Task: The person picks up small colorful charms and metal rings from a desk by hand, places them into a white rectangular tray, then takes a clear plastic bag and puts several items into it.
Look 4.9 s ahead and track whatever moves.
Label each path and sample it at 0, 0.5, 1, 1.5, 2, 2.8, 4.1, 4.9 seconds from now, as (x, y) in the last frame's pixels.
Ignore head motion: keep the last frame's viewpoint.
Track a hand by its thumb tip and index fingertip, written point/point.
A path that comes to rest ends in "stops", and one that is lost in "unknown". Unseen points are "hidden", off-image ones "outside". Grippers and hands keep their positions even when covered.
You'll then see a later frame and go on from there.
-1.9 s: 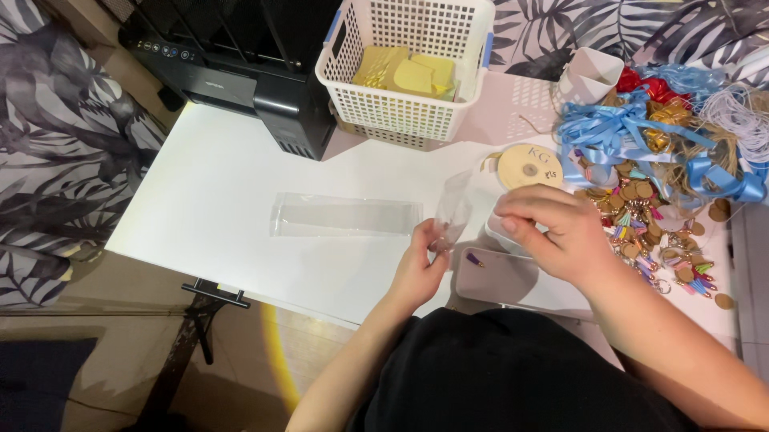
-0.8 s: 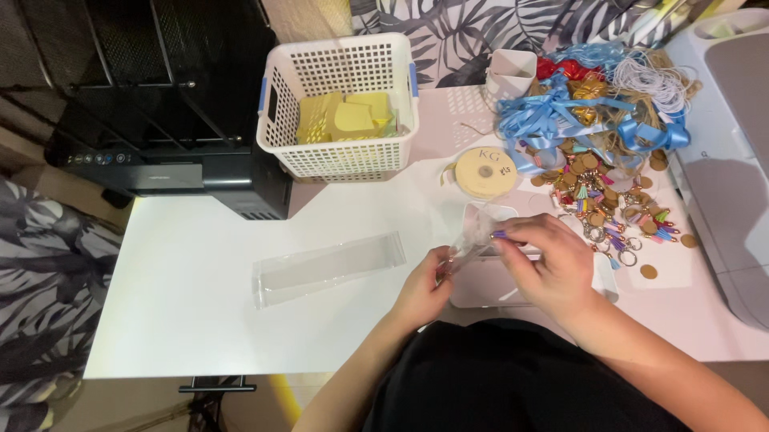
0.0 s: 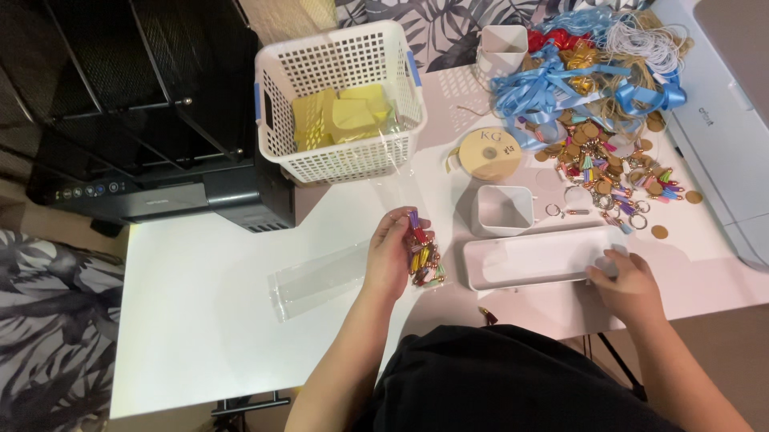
clear plastic bag of colorful tassels: (418, 240) (447, 240) (509, 264) (541, 240) (541, 220) (561, 221) (605, 219) (567, 229)
long white rectangular tray: (543, 257) (427, 252) stops
purple tassel charm: (413, 220) (442, 214) (500, 258) hidden hidden hidden hidden hidden
dark tassel charm with gold cap: (488, 316) (488, 316) (525, 297) (639, 282) (666, 179) hidden hidden hidden
light blue tassel charm: hidden hidden hidden hidden hidden (674, 186) (599, 216) (574, 231)
left hand: (404, 220)/(412, 214) (428, 216)/(438, 206) (530, 269)/(516, 244) (563, 252)/(551, 240) (561, 232)/(547, 218) (579, 235)/(566, 212) (586, 245)/(578, 218) (573, 248)/(564, 224)
right hand: (590, 269)/(605, 253) (490, 302)/(490, 276) (516, 304)/(515, 289) (623, 278)/(622, 262) (670, 195)/(666, 166) (661, 193)/(666, 180) (674, 170)/(672, 164) (683, 177)/(664, 153)

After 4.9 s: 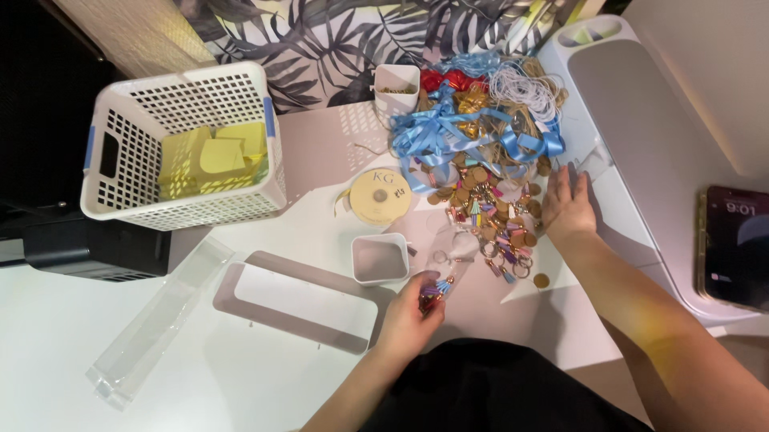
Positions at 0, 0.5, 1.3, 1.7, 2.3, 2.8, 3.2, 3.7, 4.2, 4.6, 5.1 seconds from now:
clear plastic bag of colorful tassels: (437, 283) (437, 278) (450, 283) (456, 285) (468, 263) hidden hidden hidden (443, 304) (443, 304) (454, 296)
light blue tassel charm: (443, 286) (441, 279) (457, 282) (462, 284) hidden hidden hidden hidden hidden hidden hidden
Cricut cutting machine: (643, 174) (636, 164) (646, 172) (639, 161) (651, 154) (651, 155) (639, 154) (647, 157) (640, 154) (643, 172) (643, 172)
navy tassel charm: hidden hidden hidden hidden hidden hidden hidden (554, 213) (524, 233) (492, 255) (490, 282)
gold clasp charm with brown disc: hidden hidden (564, 244) (564, 244) (564, 244) (564, 244) (564, 244) (564, 244) (564, 244) (564, 244) (515, 274)
left hand: (440, 305)/(436, 277) (439, 299)/(434, 273) (452, 304)/(447, 273) (454, 302)/(444, 259) (462, 289)/(471, 265) (571, 261)/(575, 234) (575, 229)/(580, 214) (557, 238)/(547, 222) (538, 236)/(536, 227) (475, 267)/(488, 257) (474, 301)/(488, 288)
right hand: (562, 226)/(548, 198) (563, 218)/(542, 195) (578, 231)/(576, 211) (586, 242)/(577, 229) (590, 232)/(591, 228) (585, 236)/(586, 223) (588, 232)/(590, 226) (593, 238)/(590, 231) (579, 241)/(578, 231) (551, 270)/(550, 249) (515, 276)/(515, 260)

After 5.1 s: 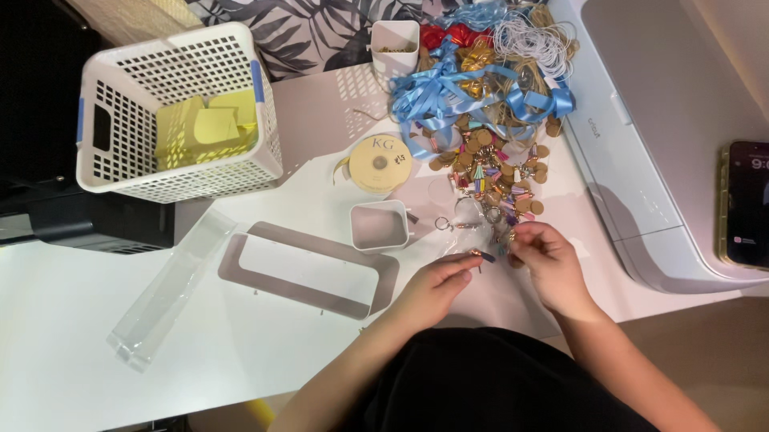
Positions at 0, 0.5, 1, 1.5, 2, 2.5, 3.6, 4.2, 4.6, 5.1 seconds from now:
clear plastic bag of colorful tassels: (451, 269) (463, 261) (445, 271) (423, 269) (428, 266) (439, 269) (456, 252) (450, 260) (465, 261) (466, 263)
navy tassel charm: (483, 256) hidden hidden hidden hidden hidden (483, 216) hidden hidden hidden
gold clasp charm with brown disc: (513, 246) (523, 272) (498, 245) hidden hidden hidden hidden hidden hidden hidden
small gold-capped tassel charm: hidden hidden hidden hidden (480, 241) (497, 216) (470, 229) hidden hidden hidden
left hand: (467, 275)/(481, 261) (474, 287)/(465, 248) (445, 281)/(445, 257) (434, 263)/(427, 245) (449, 241)/(441, 222) (459, 226)/(467, 216) (455, 221)/(477, 205) (456, 221)/(480, 200) (465, 236)/(482, 203) (474, 288)/(482, 234)
right hand: (513, 249)/(514, 232) (524, 284)/(525, 273) (493, 250)/(495, 237) (488, 255)/(485, 243) (502, 247)/(483, 232) (513, 224)/(499, 204) (489, 233)/(481, 212) (472, 247)/(464, 244) (474, 270)/(477, 264) (474, 280)/(484, 279)

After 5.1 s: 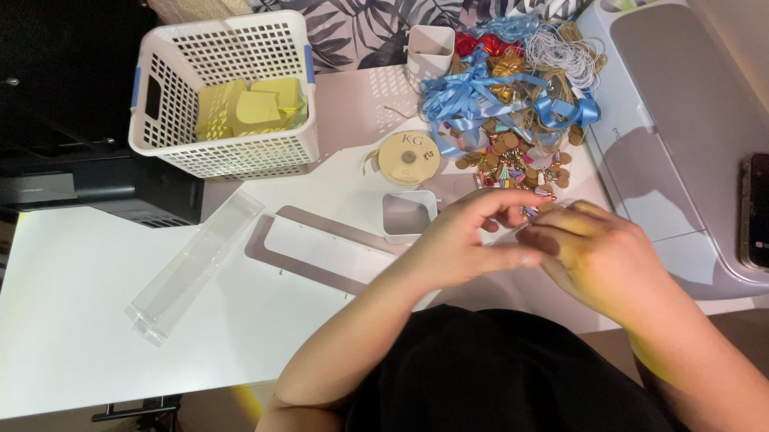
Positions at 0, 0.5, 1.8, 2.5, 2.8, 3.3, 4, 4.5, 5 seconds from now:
clear plastic bag of colorful tassels: (511, 235) (488, 262) (495, 233) (504, 266) (511, 271) (516, 259) (508, 274) (512, 257) (486, 272)
left hand: (527, 251)/(536, 202) (501, 265)/(511, 255) (487, 198)/(474, 207) (528, 239)/(526, 235) (520, 242)/(540, 224) (512, 253)/(513, 244) (512, 270)/(511, 249) (512, 299)/(500, 270) (497, 291)/(494, 237)
right hand: (524, 247)/(533, 248) (519, 254)/(518, 251) (497, 265)/(488, 258) (513, 253)/(509, 246) (508, 262)/(505, 248) (534, 234)/(536, 237) (529, 239)/(538, 235) (521, 250)/(528, 248) (489, 271)/(489, 272)

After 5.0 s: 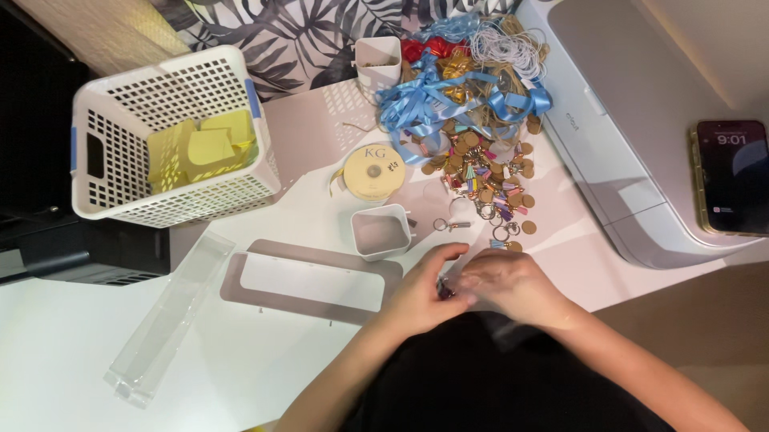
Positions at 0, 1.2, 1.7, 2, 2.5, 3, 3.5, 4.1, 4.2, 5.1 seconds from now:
clear plastic bag of colorful tassels: (459, 283) (416, 257) (409, 254) (410, 252) (409, 251) (412, 256) (414, 259) (421, 262) (418, 259) (413, 270)
bunch of lavender and pink tassels: hidden hidden hidden hidden (530, 210) (498, 222) (515, 235) (497, 241) (504, 231) (427, 231)
left hand: (472, 301)/(462, 247) (407, 247)/(411, 242) (413, 240)/(402, 239) (414, 245)/(404, 228) (400, 235)/(411, 233) (409, 250)/(411, 235) (393, 238)/(416, 233) (413, 232)/(421, 219) (415, 223)/(423, 213) (405, 208)/(421, 191)
right hand: (461, 282)/(461, 283) (506, 201)/(499, 188) (509, 196)/(515, 190) (491, 213)/(496, 202) (528, 197)/(517, 201) (482, 231)/(498, 225) (504, 245)/(512, 236) (490, 249)/(491, 238) (495, 240)/(494, 227) (439, 230)/(432, 228)

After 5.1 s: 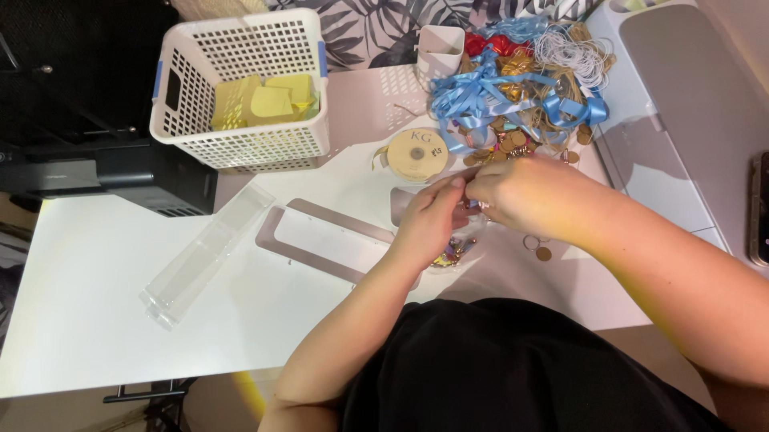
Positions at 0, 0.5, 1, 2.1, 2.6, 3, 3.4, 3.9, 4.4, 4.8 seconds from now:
clear plastic bag of colorful tassels: (454, 240) (458, 240) (468, 231) (476, 235) (490, 230) (479, 223) (478, 233) (479, 232) (490, 241) (497, 252)
bunch of lavender and pink tassels: (475, 205) (476, 215) (531, 193) (519, 209) (514, 224) (528, 221) (526, 215) (536, 219) (543, 239) (557, 225)
left hand: (461, 176)/(476, 166) (463, 189)/(473, 173) (470, 206)/(484, 177) (486, 189)/(499, 164) (492, 189)/(507, 169) (488, 257)/(490, 189) (498, 222)/(502, 195) (485, 236)/(493, 206) (485, 260)/(497, 226) (508, 269)/(518, 232)
right hand: (487, 206)/(481, 203) (487, 213)/(474, 206) (509, 200)/(505, 190) (504, 207)/(500, 194) (541, 230)/(511, 218) (532, 222)/(506, 220) (532, 220)/(499, 192) (531, 224)/(510, 222) (537, 245)/(539, 258) (534, 248)/(515, 236)

